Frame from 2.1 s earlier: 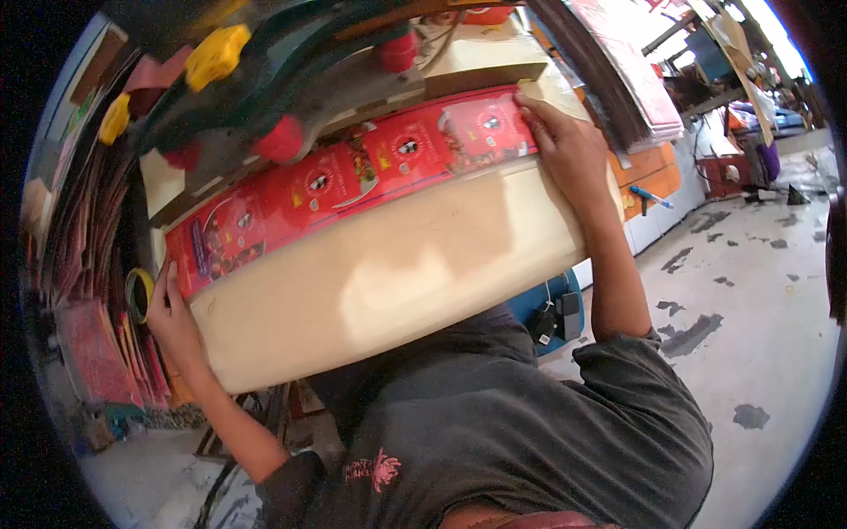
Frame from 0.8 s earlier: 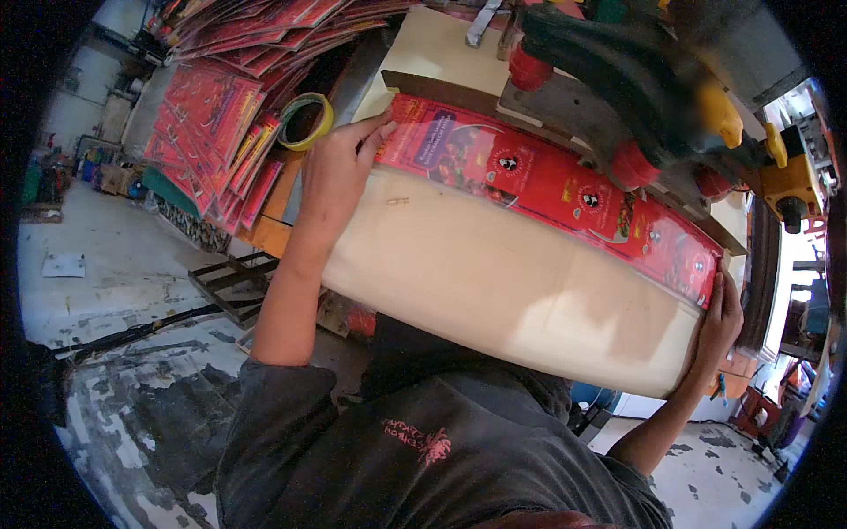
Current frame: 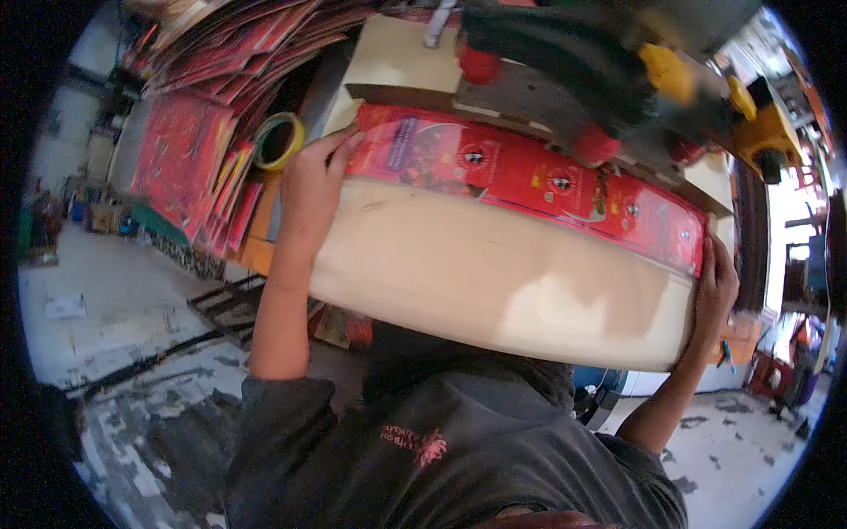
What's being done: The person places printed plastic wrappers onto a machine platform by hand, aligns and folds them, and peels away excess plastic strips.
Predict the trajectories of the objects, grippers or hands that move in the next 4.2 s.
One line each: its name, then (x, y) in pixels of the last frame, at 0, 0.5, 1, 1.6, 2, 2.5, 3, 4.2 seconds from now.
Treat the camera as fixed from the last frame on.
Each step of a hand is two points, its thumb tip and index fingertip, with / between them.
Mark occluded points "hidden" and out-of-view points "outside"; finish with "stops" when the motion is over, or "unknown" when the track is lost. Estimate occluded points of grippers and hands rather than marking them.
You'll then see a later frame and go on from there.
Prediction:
red printed plastic wrapper: (532, 175) (586, 191) (587, 193) (551, 181) (552, 183) (567, 189) stops
right hand: (708, 243)/(709, 228) (711, 244)/(710, 233) (711, 242)/(710, 232) (708, 262)/(708, 246) stops

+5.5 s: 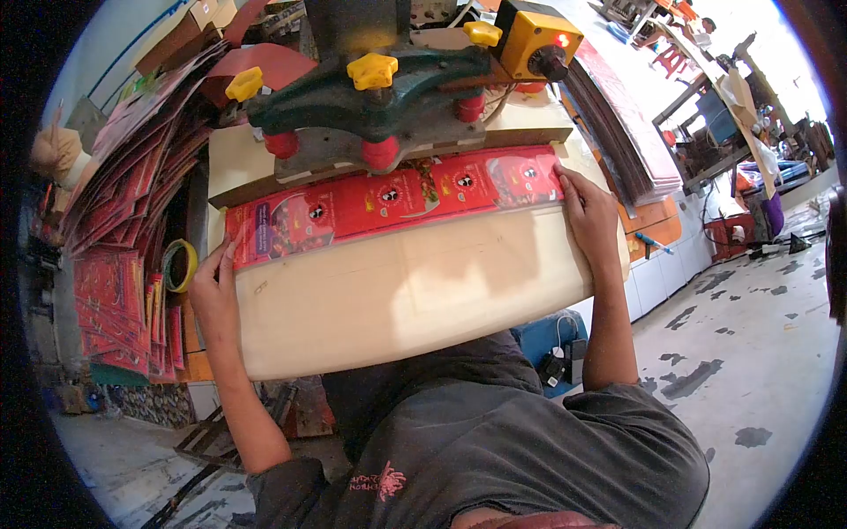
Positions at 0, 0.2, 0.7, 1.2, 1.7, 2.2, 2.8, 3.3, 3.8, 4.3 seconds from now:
red printed plastic wrapper: (390, 197) (391, 196) (392, 196) (391, 197) (388, 198) (391, 197) (388, 204) (394, 252) (401, 366) (400, 403)
left hand: (227, 249)/(225, 240) (228, 249)/(224, 241) (227, 250)/(225, 243) (226, 251)/(225, 243) (227, 251)/(226, 242) (225, 247)/(222, 236) (213, 254)/(211, 246) (193, 298)/(194, 286) (272, 358)/(252, 323) (422, 365)/(400, 348)
right hand: (566, 180)/(561, 168) (566, 180)/(561, 168) (579, 158)/(597, 160) (557, 101)/(582, 109) (544, 184)/(548, 169) (562, 158)/(573, 147) (577, 161)/(568, 147) (612, 206)/(598, 183) (524, 249)/(504, 238) (491, 347)/(483, 319)

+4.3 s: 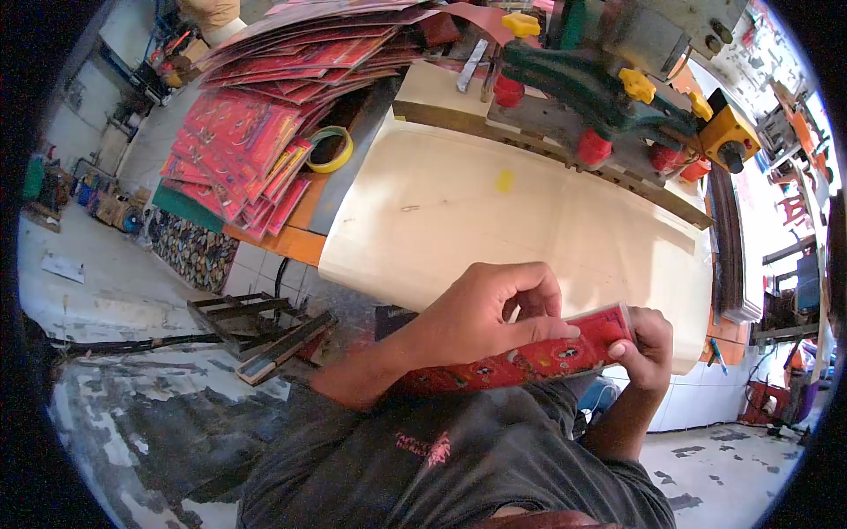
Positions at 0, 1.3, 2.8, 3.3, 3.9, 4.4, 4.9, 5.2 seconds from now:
red printed plastic wrapper: (510, 366) (567, 383) (558, 388) (555, 381) (551, 387) (551, 394) (580, 387) (574, 355)
clear excess plastic strip: hidden hidden hidden hidden hidden hidden (520, 401) (414, 307)
left hand: (565, 336)/(548, 315) (548, 401)/(538, 376) (545, 409)/(530, 388) (545, 399)/(537, 375) (543, 405)/(530, 384) (544, 411)/(529, 391) (519, 417)/(498, 393) (316, 244)/(321, 253)
right hand: (608, 352)/(603, 331) (567, 398)/(543, 381) (556, 407)/(538, 394) (552, 398)/(541, 388) (550, 401)/(541, 390) (551, 410)/(543, 398) (597, 405)/(575, 389) (687, 374)/(672, 356)

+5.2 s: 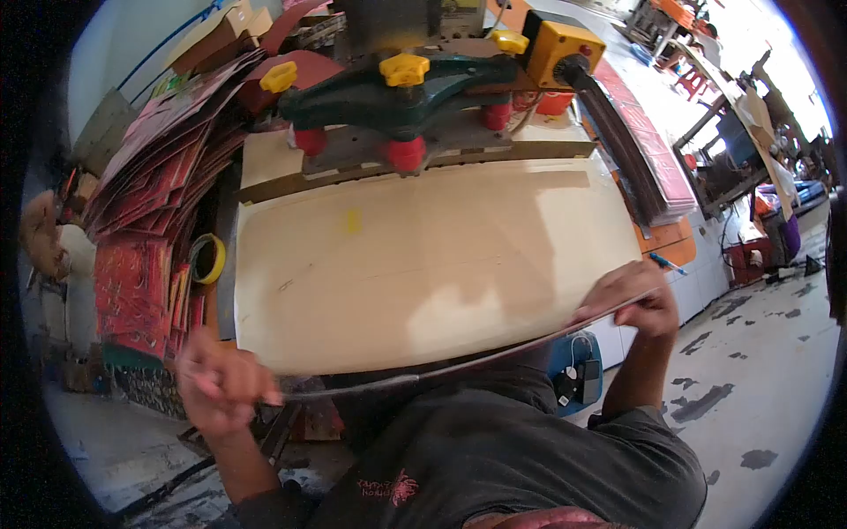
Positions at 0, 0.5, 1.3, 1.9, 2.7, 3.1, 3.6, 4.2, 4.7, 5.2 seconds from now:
red printed plastic wrapper: (476, 361) (526, 371) (518, 353) (431, 376) (257, 311) (351, 269) (433, 261) (447, 263) (430, 264) (423, 262)
clear excess plastic strip: (294, 389) (212, 417) hidden hidden hidden hidden hidden hidden hidden hidden
left hand: (192, 377)/(207, 376) (97, 391)/(107, 396) (129, 366)/(120, 366) (376, 402)/(361, 361) (120, 336)/(123, 307) (157, 301)/(163, 278) (182, 317)/(176, 301) (202, 300)/(202, 295) (221, 303)/(220, 295) (225, 294)/(225, 285)
right hand: (615, 326)/(590, 313) (742, 269)/(732, 262) (693, 279)/(680, 265) (504, 357)/(486, 343) (504, 323)/(455, 286) (586, 222)/(566, 216) (655, 215)/(634, 208) (623, 233)/(617, 223) (618, 234)/(612, 228) (604, 230)/(600, 235)

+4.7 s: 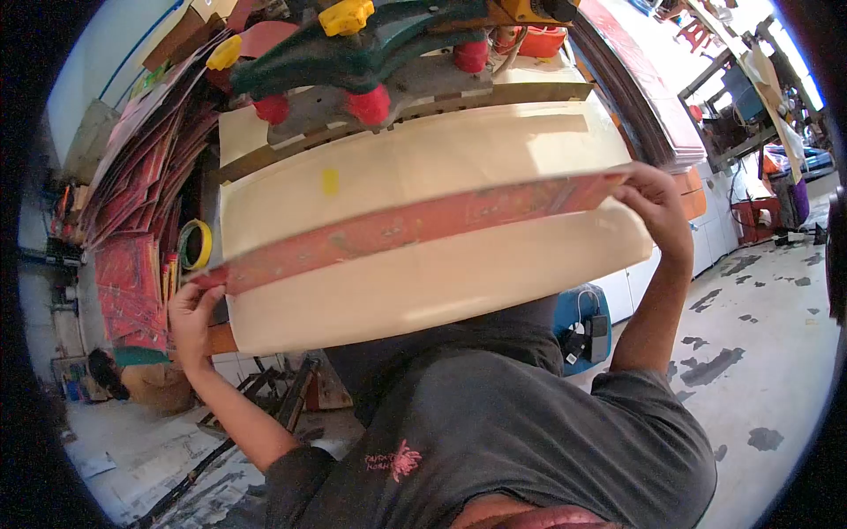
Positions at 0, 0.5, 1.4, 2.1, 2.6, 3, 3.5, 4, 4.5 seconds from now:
red printed plastic wrapper: (410, 224) (404, 222) (416, 159) (376, 170) (374, 170) (380, 167) (409, 157) (409, 159) (376, 169)
left hand: (211, 288)/(209, 280) (213, 278)/(213, 269) (238, 210)/(235, 201) (234, 213)/(232, 206) (235, 212)/(234, 203) (236, 213)/(235, 206) (239, 209)/(236, 204) (238, 209)/(237, 204) (237, 238)/(237, 234)
right hand: (621, 183)/(615, 177) (605, 179)/(601, 184) (572, 131)/(568, 123) (571, 128)/(568, 116) (566, 125)/(565, 115) (571, 127)/(569, 116) (571, 128)/(571, 120) (571, 128)/(573, 122) (582, 155)/(575, 141)

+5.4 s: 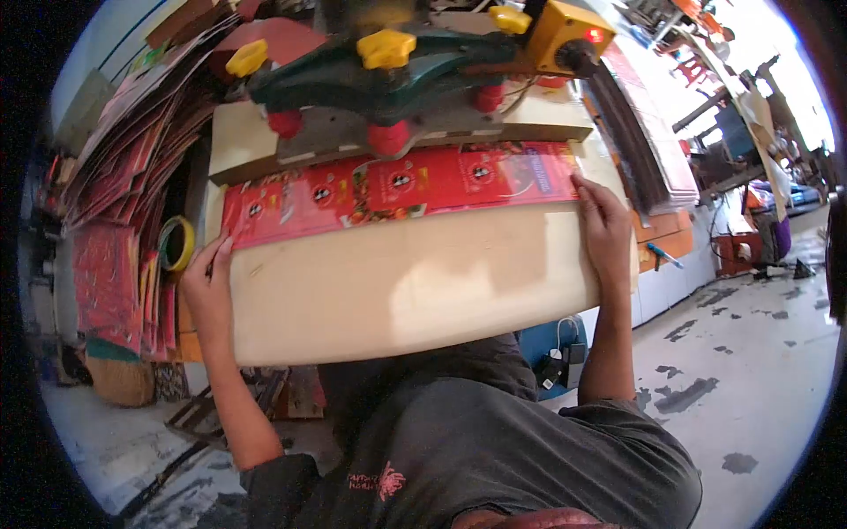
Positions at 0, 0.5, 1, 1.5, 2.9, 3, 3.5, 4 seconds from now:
right hand: (586, 193)/(580, 179) (584, 193)/(579, 177) (585, 192)/(578, 177) (584, 192)/(578, 177) (585, 189)/(592, 180) (585, 190)/(593, 181) (598, 169)/(615, 166) (573, 54)/(604, 66)

